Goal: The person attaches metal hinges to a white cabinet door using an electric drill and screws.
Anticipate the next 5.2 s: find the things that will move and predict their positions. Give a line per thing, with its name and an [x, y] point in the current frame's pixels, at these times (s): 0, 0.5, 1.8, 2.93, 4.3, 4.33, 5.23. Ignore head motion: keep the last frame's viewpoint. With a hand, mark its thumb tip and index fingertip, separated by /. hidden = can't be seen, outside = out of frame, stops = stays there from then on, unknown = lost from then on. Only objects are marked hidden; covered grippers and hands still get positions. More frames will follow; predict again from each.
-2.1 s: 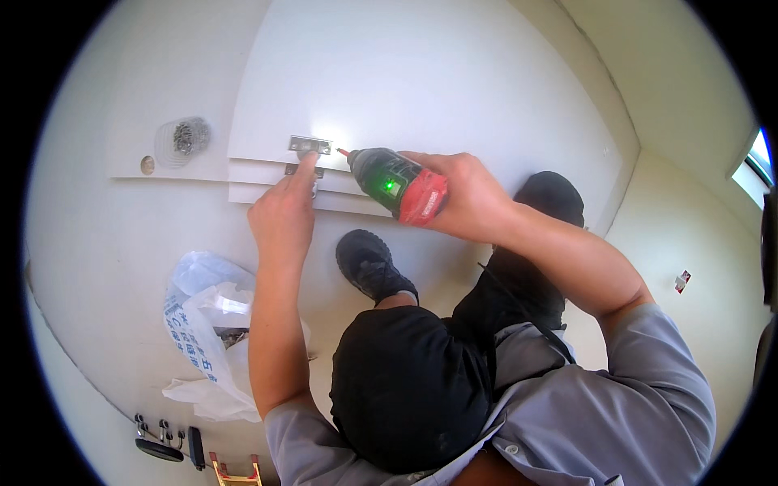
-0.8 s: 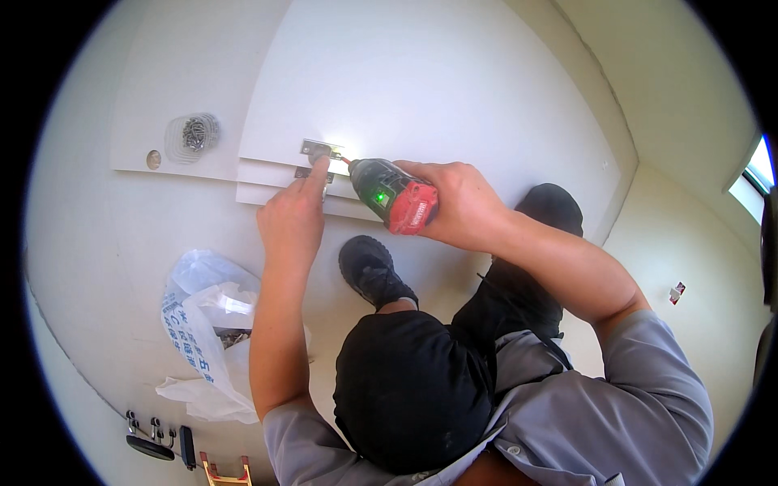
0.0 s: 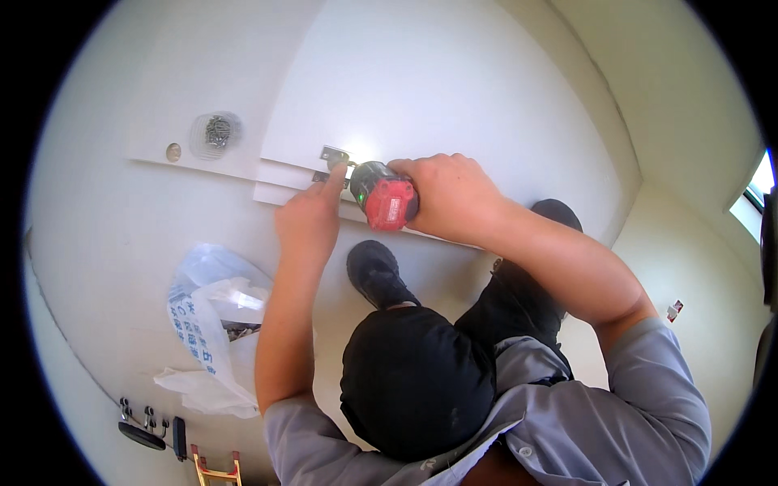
red and black cordless drill: [383, 196] [442, 212] [444, 227] [382, 193] [358, 181] [353, 181] [498, 287]
handful of small screws: hidden [371, 238] [365, 223] [330, 202] [338, 241] [339, 243] [411, 288]
left hand: [326, 197]/[340, 167] [369, 213]/[380, 205] [356, 194]/[365, 203] [326, 168]/[336, 162] [326, 204]/[339, 196] [328, 209]/[341, 203] [416, 258]/[425, 261]
right hand: [404, 214]/[399, 176] [452, 248]/[438, 195] [454, 260]/[434, 212] [392, 219]/[378, 163] [373, 201]/[374, 175] [372, 200]/[374, 174] [496, 316]/[493, 296]

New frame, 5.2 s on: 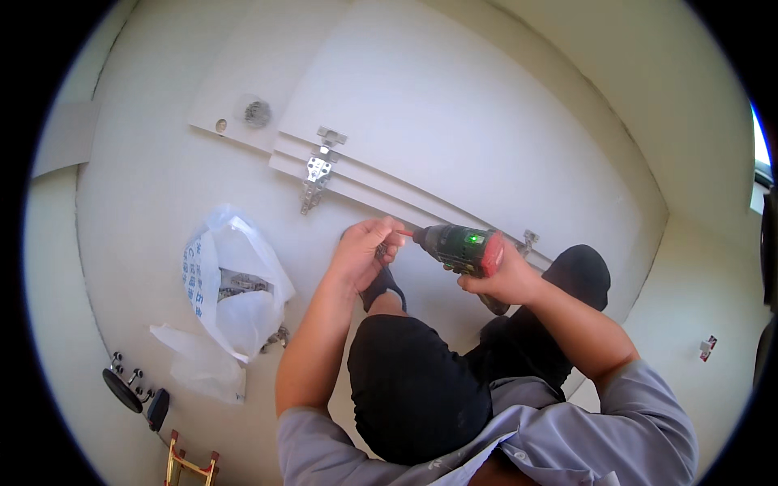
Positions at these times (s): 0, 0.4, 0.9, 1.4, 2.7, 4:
red and black cordless drill: [463, 249] [528, 302] [564, 304] [547, 295] [534, 276] [534, 290]
handful of small screws: [382, 250] [463, 280] hidden hidden hidden [487, 272]
left hand: [387, 218]/[398, 227] [472, 242]/[478, 258] [543, 229]/[542, 250] [528, 243]/[525, 261] [498, 232]/[509, 216] [501, 263]/[502, 264]
right hand: [461, 280]/[460, 262] [527, 324]/[524, 293] [558, 321]/[572, 281] [540, 311]/[554, 278] [532, 290]/[536, 274] [533, 311]/[536, 306]

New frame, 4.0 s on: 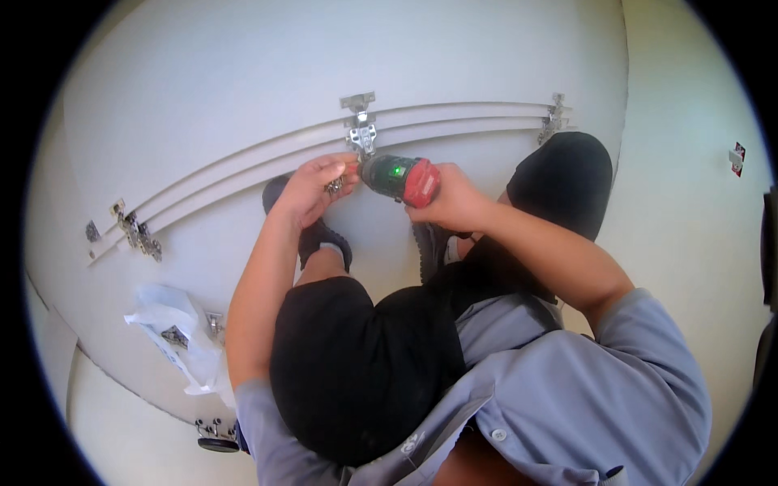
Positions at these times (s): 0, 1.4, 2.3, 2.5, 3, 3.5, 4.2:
red and black cordless drill: [400, 179] [387, 148] [390, 140] [383, 138] [406, 170] [397, 181] [389, 177]
handful of small screws: [334, 186] [329, 178] [336, 166] [331, 169] [336, 185] [331, 189] hidden
left hand: [344, 165]/[355, 160] [332, 147]/[346, 153] [342, 136]/[352, 137] [330, 142]/[344, 145] [342, 167]/[354, 161] [336, 154]/[350, 173] [343, 158]/[352, 176]
right hand: [410, 212]/[418, 198] [391, 178]/[391, 146] [395, 171]/[395, 144] [391, 167]/[393, 141] [411, 198]/[420, 188] [403, 212]/[412, 204] [393, 199]/[389, 162]

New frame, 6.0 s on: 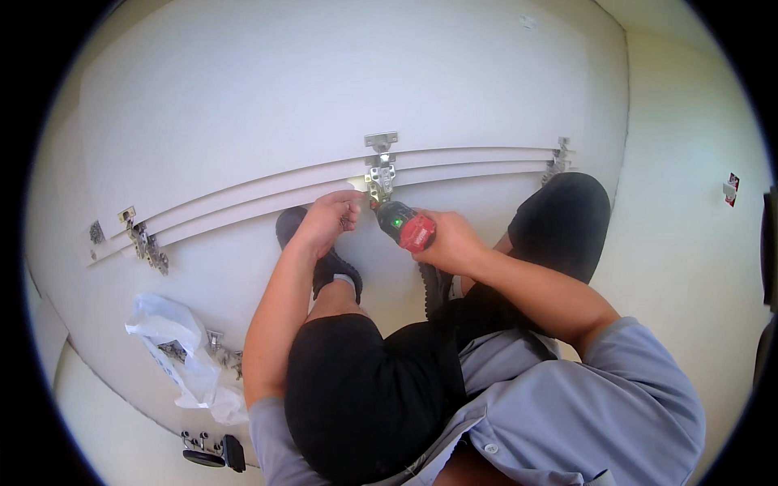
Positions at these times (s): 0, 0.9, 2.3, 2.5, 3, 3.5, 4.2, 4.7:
red and black cordless drill: [406, 226] [411, 230] [414, 212] [413, 209] [414, 208] [412, 208] [430, 209] [430, 167]
handful of small screws: hidden [355, 221] [360, 202] [358, 202] [360, 199] [360, 198] [361, 194] hidden
left hand: [349, 200]/[361, 197] [364, 195]/[377, 206] [368, 171]/[374, 188] [369, 171]/[374, 187] [369, 168]/[374, 184] stops
right hand: [414, 251]/[411, 221] [417, 260]/[414, 225] [417, 235]/[421, 203] [415, 231]/[419, 202] [415, 232]/[422, 203] [414, 230]/[420, 205] [434, 234]/[436, 207] [430, 195]/[438, 183]

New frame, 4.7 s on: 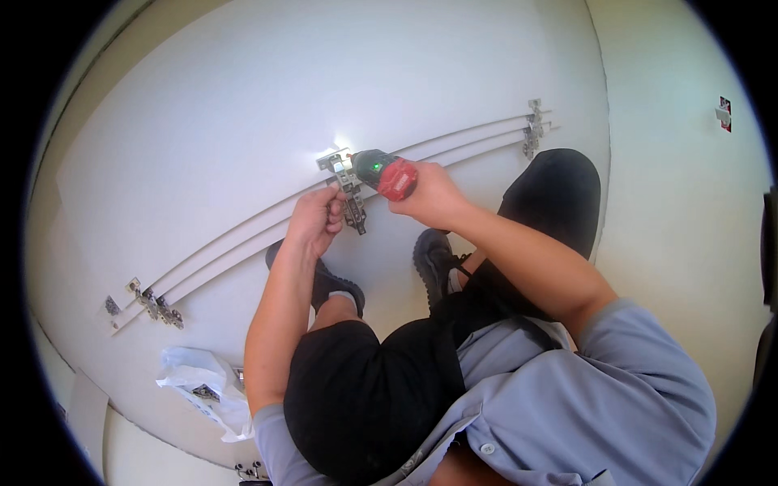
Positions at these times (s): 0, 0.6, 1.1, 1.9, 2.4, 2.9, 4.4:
red and black cordless drill: [385, 174] [377, 169] [407, 178] [408, 227] [402, 229] [358, 209] [337, 190]
left hand: [335, 184]/[340, 197] [339, 202]/[343, 212] [320, 185]/[325, 188] [339, 225]/[345, 223] [332, 213]/[338, 223] [323, 171]/[331, 179] [309, 199]/[321, 198]
right hand: [392, 202]/[398, 187] [382, 200]/[389, 182] [408, 210]/[414, 203] [415, 263]/[408, 253] [410, 268]/[399, 248] [365, 224]/[367, 185] [357, 208]/[360, 187]

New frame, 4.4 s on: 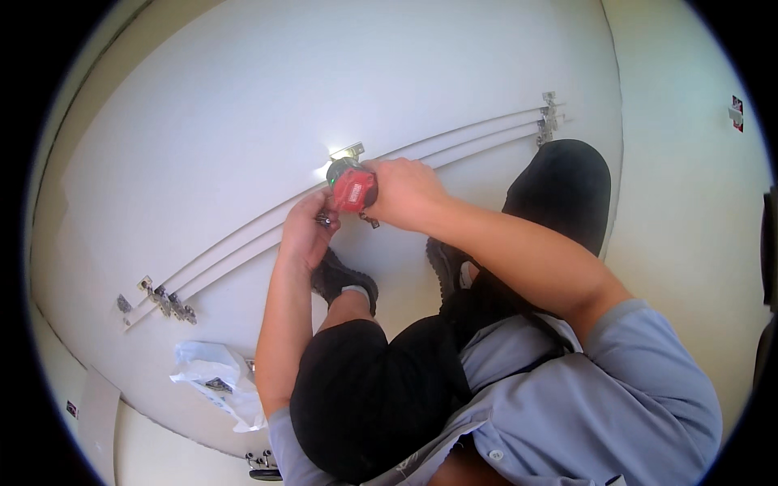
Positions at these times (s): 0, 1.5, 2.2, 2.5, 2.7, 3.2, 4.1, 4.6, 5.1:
red and black cordless drill: [351, 186] [413, 218] [404, 175] [404, 174] [405, 175] [394, 169] [393, 188] [533, 247] [584, 390]
handful of small screws: [323, 220] hidden [345, 219] [345, 219] [344, 219] [337, 218] [236, 157] [419, 131] hidden
left hand: [323, 194]/[335, 193] [347, 195]/[352, 208] [346, 185]/[361, 198] [346, 185]/[359, 198] [346, 186]/[359, 198] [338, 186]/[352, 196] [253, 120]/[264, 127] [465, 112]/[448, 123] [577, 260]/[569, 288]
right hand: [372, 205]/[375, 183] [424, 252]/[413, 227] [408, 203]/[410, 184] [408, 203]/[411, 184] [408, 203]/[411, 184] [403, 200]/[403, 173] [400, 240]/[406, 208] [507, 310]/[517, 282] [529, 437]/[565, 399]

